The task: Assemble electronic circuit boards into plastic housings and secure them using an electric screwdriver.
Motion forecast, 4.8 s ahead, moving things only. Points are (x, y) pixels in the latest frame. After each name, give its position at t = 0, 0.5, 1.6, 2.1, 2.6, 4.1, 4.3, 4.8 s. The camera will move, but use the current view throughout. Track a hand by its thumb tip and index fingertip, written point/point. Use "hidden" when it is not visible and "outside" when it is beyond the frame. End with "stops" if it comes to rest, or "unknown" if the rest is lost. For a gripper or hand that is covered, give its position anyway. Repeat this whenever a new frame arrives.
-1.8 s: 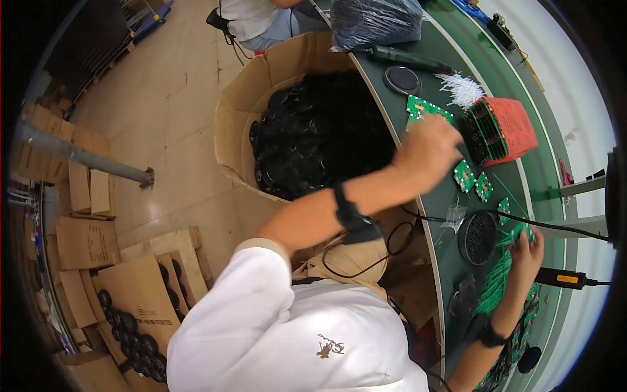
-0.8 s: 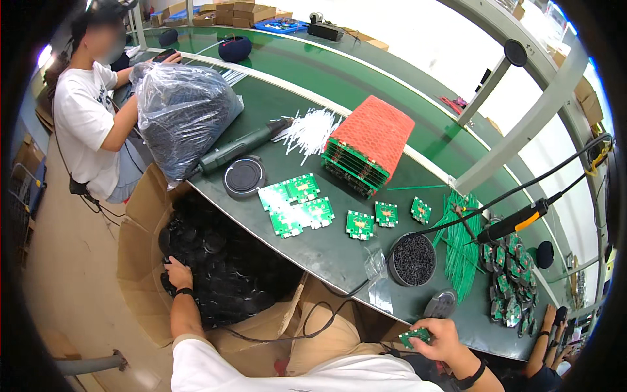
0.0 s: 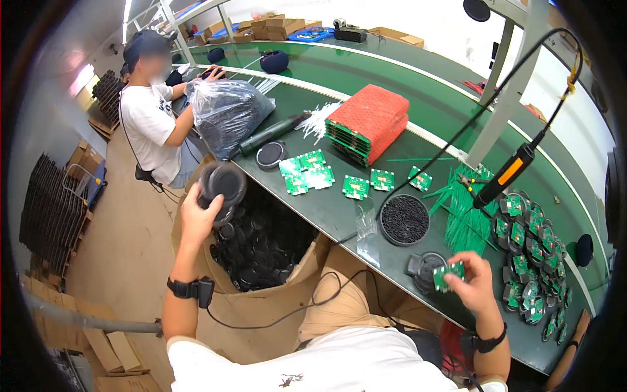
green circuit board: (449, 275) (449, 263) (446, 267) (445, 267) (452, 256) (434, 266) hidden hidden
bunch of black plastic housings: (222, 190) (439, 135) (418, 165) stops
round black plastic housing: hidden hidden (316, 195) (310, 167) (305, 142) stops
left hand: (221, 196)/(211, 187) (416, 138)/(421, 130) (317, 198)/(298, 170) (295, 140)/(296, 129) (414, 309)/(422, 288) (420, 282)/(428, 261) (426, 273)/(432, 255) (429, 277)/(434, 261)
right hand: (446, 277)/(451, 263) (450, 263)/(456, 250) (445, 269)/(450, 257) (446, 267)/(451, 257) (455, 255)/(456, 243) (444, 279)/(444, 260) (438, 276)/(438, 257) (438, 277)/(439, 261)

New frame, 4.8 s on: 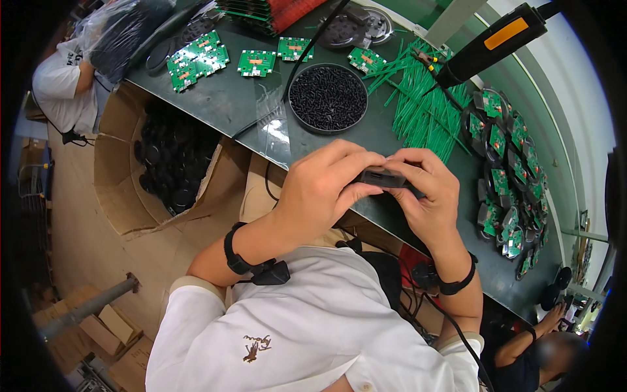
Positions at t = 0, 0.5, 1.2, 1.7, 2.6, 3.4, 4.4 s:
green circuit board: hidden hidden hidden (363, 164) (359, 181) (367, 173) (369, 175)
round black plastic housing: (383, 177) (382, 179) (383, 177) (365, 173) (357, 180) (366, 174) (366, 178)
black and orange electric screwdriver: (490, 46) (490, 46) (490, 46) (490, 46) (490, 46) (484, 51) (497, 113)
left hand: (371, 184)/(377, 159) (370, 185)/(380, 156) (373, 183)/(380, 157) (354, 183)/(370, 170) (355, 226)/(354, 192) (344, 109)/(341, 102) (355, 165)/(363, 154)
right hand: (386, 183)/(386, 160) (387, 184)/(385, 159) (387, 180)/(388, 161) (390, 187)/(383, 163) (378, 186)/(381, 171) (460, 67)/(471, 42) (565, 151)/(454, 48)

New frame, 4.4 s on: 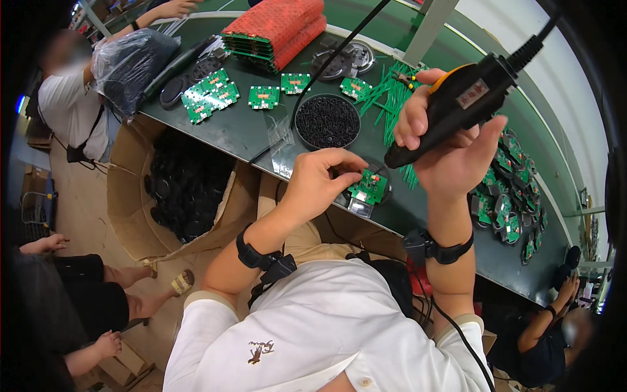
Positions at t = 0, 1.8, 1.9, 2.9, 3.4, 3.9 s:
green circuit board: (368, 186) (371, 187) (371, 187) (367, 187) (436, 180) (552, 245)
round black plastic housing: (366, 189) (369, 191) (369, 191) (366, 190) (433, 185) (552, 245)
black and orange electric screwdriver: (453, 108) (430, 118) (430, 118) (454, 97) (456, 46) (456, 46)
left hand: (356, 178)/(361, 167) (363, 185)/(365, 157) (363, 185)/(365, 157) (353, 213)/(369, 182) (381, 183)/(389, 172) (368, 190)/(371, 188)
right hand: (513, 119)/(417, 69) (424, 104)/(395, 95) (424, 104)/(396, 96) (434, 86)/(437, 66) (456, 207)/(462, 199) (549, 254)/(552, 254)

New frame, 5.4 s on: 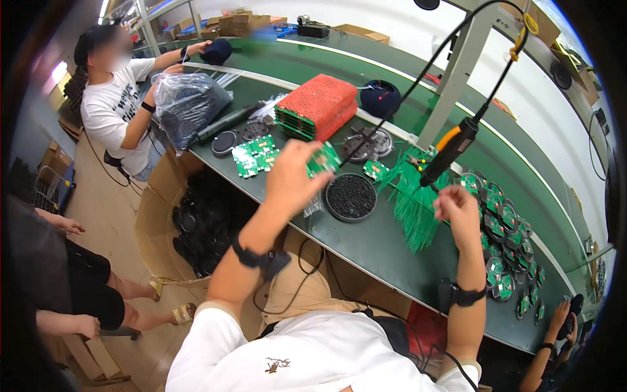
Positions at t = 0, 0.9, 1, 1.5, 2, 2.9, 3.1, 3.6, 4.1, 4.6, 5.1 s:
round black plastic housing: (379, 143) (387, 197) (388, 203) (391, 234) (386, 240) (377, 248) (375, 248) (375, 253) (372, 255) (376, 254) (383, 250)
green circuit board: (322, 161) (389, 242) (391, 241) (355, 253) (353, 256) (414, 230) (414, 243) (408, 248) (386, 252) (379, 247) hidden
left hand: (328, 177)/(319, 151) (385, 256)/(390, 230) (386, 255)/(390, 229) (354, 268)/(360, 239) (348, 272)/(361, 240) (366, 274)/(371, 256) (359, 272)/(367, 257) (352, 270)/(364, 264) (351, 272)/(363, 263) (360, 263)/(367, 248) (370, 255)/(375, 239)
right hand: (439, 201)/(435, 192) (403, 125)/(402, 117) (402, 127)/(401, 117) (407, 242)/(410, 230) (411, 244)/(415, 237) (420, 247)/(422, 230) (421, 242)/(421, 236) (420, 242)/(414, 240) (392, 253)/(394, 240) (380, 268)/(385, 238) (385, 258)/(386, 237)

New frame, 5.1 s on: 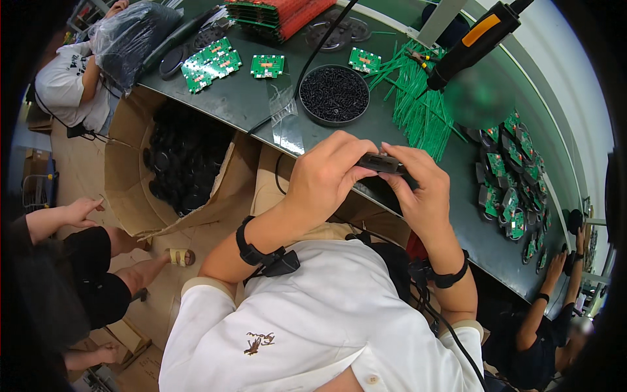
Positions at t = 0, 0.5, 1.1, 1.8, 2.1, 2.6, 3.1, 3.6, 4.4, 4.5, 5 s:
round black plastic housing: (381, 164) (386, 166) (388, 165) (388, 164) (385, 162) (384, 161) (367, 168) (365, 171) (369, 165) stops
black and orange electric screwdriver: (473, 45) (473, 45) (473, 45) (473, 45) (473, 45) (473, 45) (473, 45) (473, 45) (483, 69) (485, 73) (473, 77)
left hand: (364, 171)/(370, 150) (368, 167)/(373, 148) (369, 165)/(378, 145) (371, 164)/(381, 146) (374, 167)/(380, 146) (371, 165)/(376, 145) (356, 208)/(365, 176) (358, 210)/(366, 177) (352, 105)/(348, 101) (351, 102)/(348, 98) (354, 141)/(354, 133)
right hand: (384, 176)/(386, 148) (384, 175)/(385, 147) (387, 173)/(385, 150) (386, 173)/(386, 153) (387, 172)/(387, 153) (387, 168)/(385, 148) (383, 177)/(382, 151) (377, 175)/(378, 155) (446, 61)/(446, 41) (451, 64)/(448, 42) (536, 81)/(435, 33)

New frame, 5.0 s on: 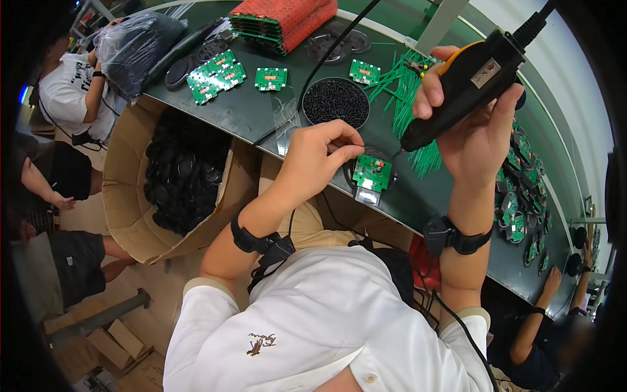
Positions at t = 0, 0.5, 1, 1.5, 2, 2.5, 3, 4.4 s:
round black plastic housing: (370, 175) (371, 176) (372, 177) (373, 177) (373, 178) (374, 178) (375, 177) (397, 175)
green circuit board: (371, 172) (372, 174) (373, 174) (374, 174) (374, 176) (375, 175) (377, 175) (398, 168)
black and orange electric screwdriver: (463, 90) (452, 98) (440, 100) (435, 96) (432, 96) (429, 94) (424, 100) (451, 20)
left hand: (355, 152)/(356, 143) (359, 160)/(360, 147) (361, 160)/(361, 149) (364, 170)/(368, 147) (364, 170)/(368, 149) (368, 173)/(369, 146) (368, 174)/(368, 149) (383, 204)/(393, 175)
right hand: (527, 87)/(430, 45) (504, 93)/(425, 69) (485, 90)/(417, 75) (452, 77)/(404, 70) (445, 73)/(399, 70) (433, 71)/(396, 72) (415, 80)/(392, 96) (414, 190)/(419, 179)

